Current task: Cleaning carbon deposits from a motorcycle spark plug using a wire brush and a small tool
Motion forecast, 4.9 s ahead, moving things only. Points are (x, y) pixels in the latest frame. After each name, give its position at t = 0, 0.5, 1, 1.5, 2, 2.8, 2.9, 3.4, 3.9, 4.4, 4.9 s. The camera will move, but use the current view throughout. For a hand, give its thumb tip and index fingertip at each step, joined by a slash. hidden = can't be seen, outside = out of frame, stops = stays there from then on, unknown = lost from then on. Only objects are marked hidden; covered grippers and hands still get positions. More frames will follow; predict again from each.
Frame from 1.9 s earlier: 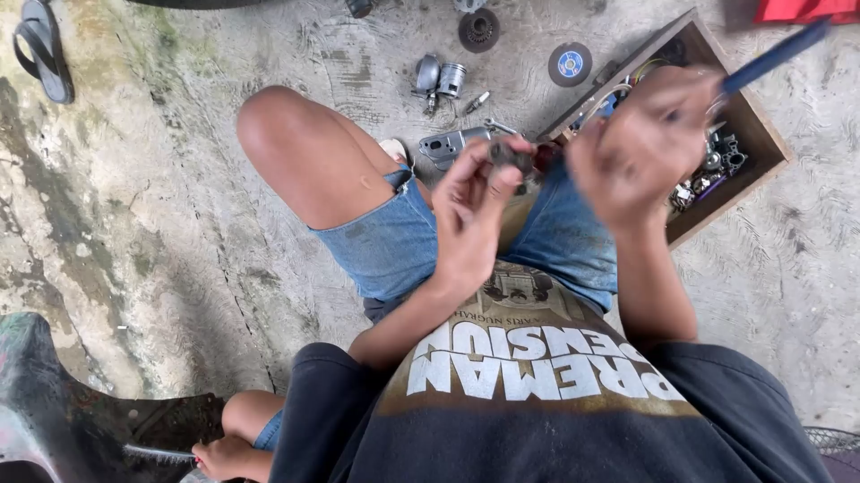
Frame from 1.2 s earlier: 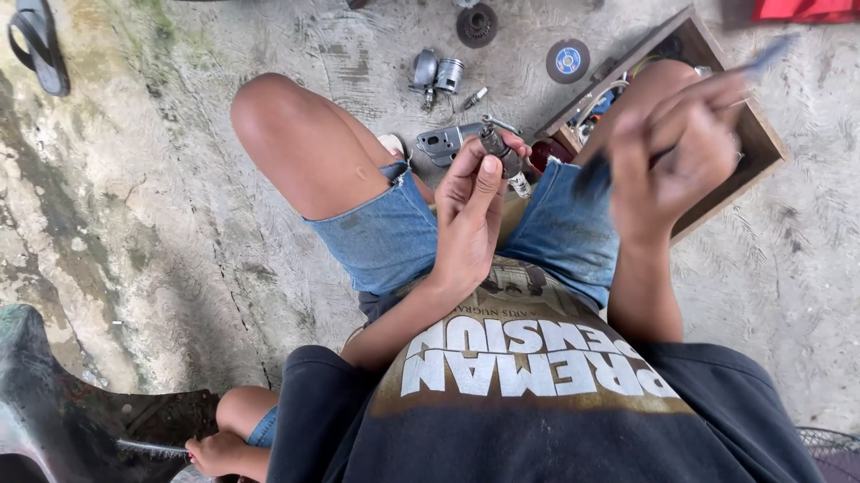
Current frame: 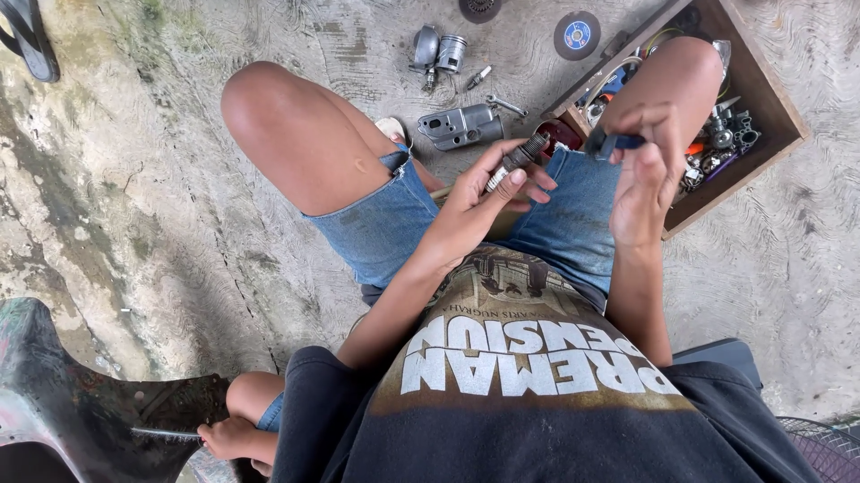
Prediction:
dirty spark plug: (517, 160) (526, 167) (525, 158) (521, 152) (536, 178) (535, 168) (527, 161) (522, 179) (500, 148) (499, 146) (511, 155)
blue-handled brush: (615, 142) (599, 164) (594, 149) (711, 88) (690, 132) (695, 157) (720, 113) (653, 139) (680, 130) (727, 93) (624, 145)
left hand: (517, 171)/(536, 141) (530, 179)/(550, 147) (518, 177)/(526, 187) (508, 178)/(505, 190) (529, 198)/(528, 215) (524, 198)/(523, 208) (516, 191)/(515, 196) (518, 194)/(513, 186) (484, 181)/(480, 160) (487, 163)/(486, 168) (494, 170)/(520, 155)
right hand: (634, 146)/(612, 122) (537, 145)/(539, 136) (546, 141)/(560, 114) (582, 103)/(626, 124) (610, 120)/(625, 152) (616, 127)/(659, 161) (645, 93)/(657, 131) (577, 118)/(604, 160) (585, 127)/(608, 169) (640, 67)/(644, 114) (554, 130)/(572, 140)

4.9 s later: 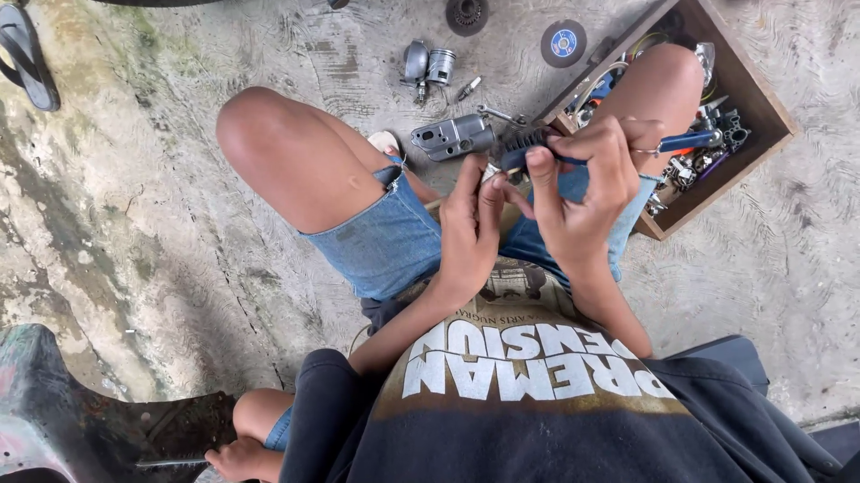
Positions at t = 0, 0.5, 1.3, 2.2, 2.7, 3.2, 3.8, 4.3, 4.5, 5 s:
dirty spark plug: (501, 162) (488, 160) (491, 157) (489, 156) (495, 161) (519, 182) (496, 166) (473, 167) (467, 166) (483, 170)
blue-handled brush: (607, 149) (591, 153) (582, 152) (614, 141) (611, 138) (564, 160) (595, 137) (571, 163) (581, 159) (580, 162)
left hand: (485, 177)/(510, 163) (470, 178)/(493, 175) (477, 176)/(499, 180) (474, 173)/(488, 190) (481, 179)/(493, 199) (496, 192)/(518, 221) (494, 186)/(509, 176) (476, 177)/(493, 165) (463, 178)/(482, 166) (474, 181)/(496, 159)
right hand: (540, 137)/(559, 146) (531, 126)/(549, 150) (526, 129)/(540, 151) (561, 118)/(572, 141) (553, 116)/(571, 138) (513, 185)/(518, 151) (595, 135)/(598, 113) (517, 145)/(532, 152) (522, 143)/(537, 144) (527, 148)/(545, 150)

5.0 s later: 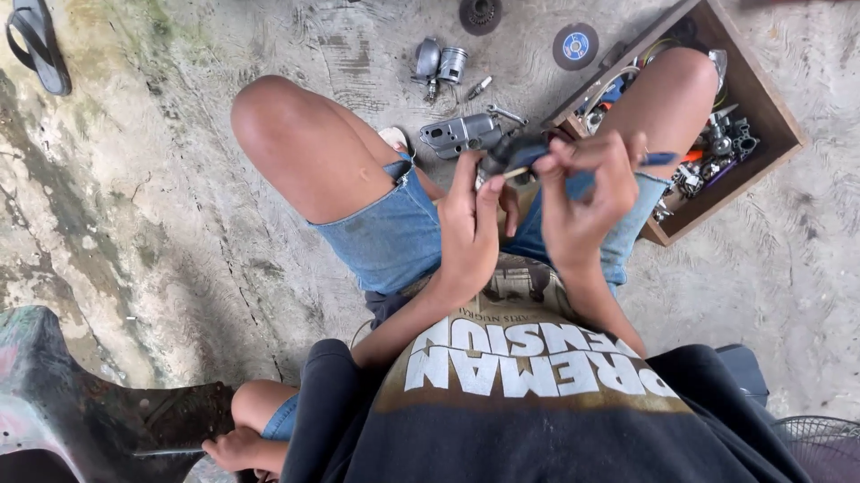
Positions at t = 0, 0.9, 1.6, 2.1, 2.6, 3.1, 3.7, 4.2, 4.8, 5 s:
dirty spark plug: (490, 165) (503, 170) (519, 185) (530, 194) (513, 173) (508, 178) (508, 179) (498, 178) (486, 182) (490, 175)
blue-handled brush: (589, 158) (605, 166) (603, 178) (634, 152) (613, 177) (607, 163) (548, 152) (549, 157) (591, 154) (579, 166)
left hand: (481, 176)/(503, 155) (489, 187)/(521, 174) (501, 196)/(529, 212) (511, 203)/(542, 206) (508, 184)/(530, 165) (500, 185)/(529, 179) (486, 188)/(518, 202) (501, 192)/(519, 180) (471, 189)/(509, 183) (471, 188)/(512, 180)
right hand: (535, 143)/(553, 147) (547, 156)/(561, 163) (571, 162)/(576, 181) (607, 135)/(607, 158) (572, 155)/(583, 173) (583, 143)/(583, 157) (543, 175)/(519, 129) (565, 160)/(535, 135) (557, 137)/(582, 150) (534, 152)/(571, 172)

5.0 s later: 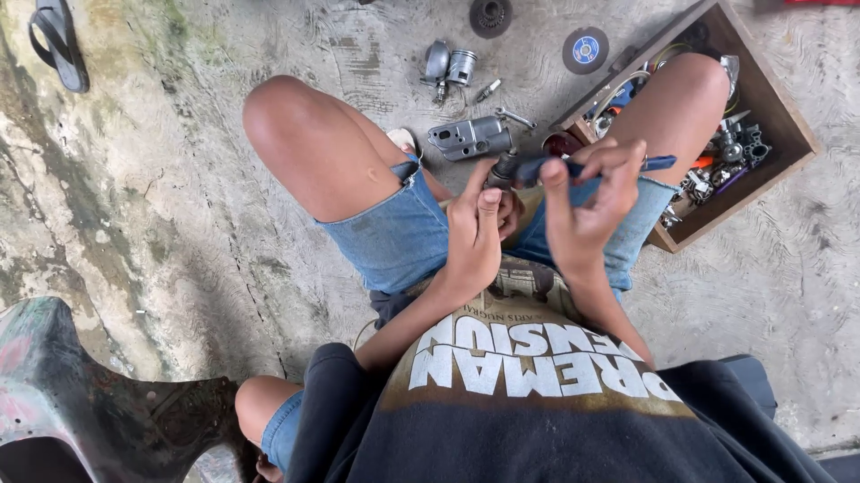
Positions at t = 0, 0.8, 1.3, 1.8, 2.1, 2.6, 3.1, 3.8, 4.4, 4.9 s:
dirty spark plug: (501, 173) (494, 181) (489, 181) (498, 179) (535, 185) (541, 180) (505, 170) (487, 153) (497, 160) (494, 158)
blue-handled brush: (591, 166) (623, 178) (589, 179) (632, 147) (619, 159) (614, 174) (593, 159) (611, 159) (603, 159) (580, 158)
left hand: (482, 186)/(523, 178) (487, 193)/(509, 153) (485, 187)/(512, 157) (491, 186)/(515, 170) (506, 173)/(563, 211) (516, 188)/(552, 164) (502, 171)/(521, 148) (481, 170)/(503, 147) (486, 168)/(505, 143) (484, 165)/(507, 139)
right hand: (546, 151)/(583, 172) (572, 159)/(608, 182) (535, 166)/(581, 189) (611, 131)/(641, 149) (573, 180)/(570, 120) (543, 179)/(557, 155) (563, 150)/(559, 138) (587, 144)/(593, 150) (587, 141)/(591, 154) (556, 144)/(567, 155)

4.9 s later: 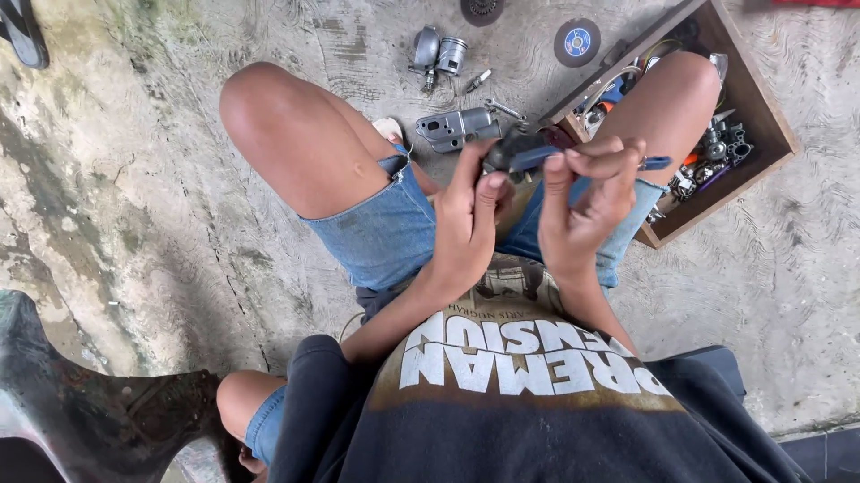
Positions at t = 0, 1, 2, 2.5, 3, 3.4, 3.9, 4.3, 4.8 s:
dirty spark plug: (497, 158) (478, 184) (506, 175) (485, 160) (524, 164) (528, 167) (528, 164) (522, 170) (518, 166)
blue-handled brush: (585, 161) (610, 168) (582, 179) (611, 167) (646, 153) (627, 179) (633, 170) (641, 132) (599, 164)
left hand: (487, 166)/(511, 140) (476, 192)/(493, 162) (503, 186)/(519, 171) (479, 175)/(499, 149) (516, 180)/(533, 158) (524, 188)/(536, 167) (509, 181)/(543, 175) (506, 186)/(540, 193) (502, 184)/(532, 187)
right hand: (560, 147)/(571, 158) (580, 145)/(587, 157) (566, 165)/(567, 183) (596, 145)/(597, 160) (613, 141)/(624, 151) (612, 158)/(628, 162) (605, 145)/(614, 147) (623, 122)/(633, 135) (565, 157)/(573, 166)

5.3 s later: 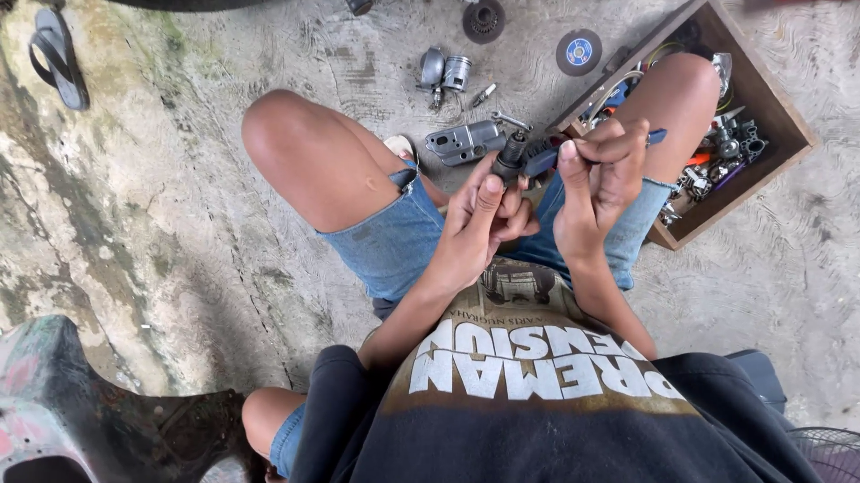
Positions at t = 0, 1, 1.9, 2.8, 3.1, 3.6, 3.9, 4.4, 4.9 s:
dirty spark plug: (508, 161) (556, 186) (575, 186) (537, 180) (524, 174) (511, 158) (509, 155) (511, 154) (506, 159)
blue-handled brush: (591, 149) (622, 126) (599, 159) (616, 138) (603, 130) (588, 131) (593, 134) (588, 118) (562, 156)
left hand: (492, 180)/(526, 181) (546, 197)/(576, 190) (571, 200)/(590, 185) (524, 186)/(555, 183) (515, 180)/(542, 178) (507, 172)/(523, 167) (509, 172)/(521, 167) (504, 174)/(525, 173) (495, 179)/(519, 171)
right hand: (564, 146)/(572, 156) (613, 132)/(635, 145) (619, 134)/(640, 139) (604, 124)/(642, 131) (596, 121)/(625, 136) (580, 113)/(614, 122) (585, 112)/(620, 117) (578, 108)/(600, 129) (562, 129)/(589, 147)

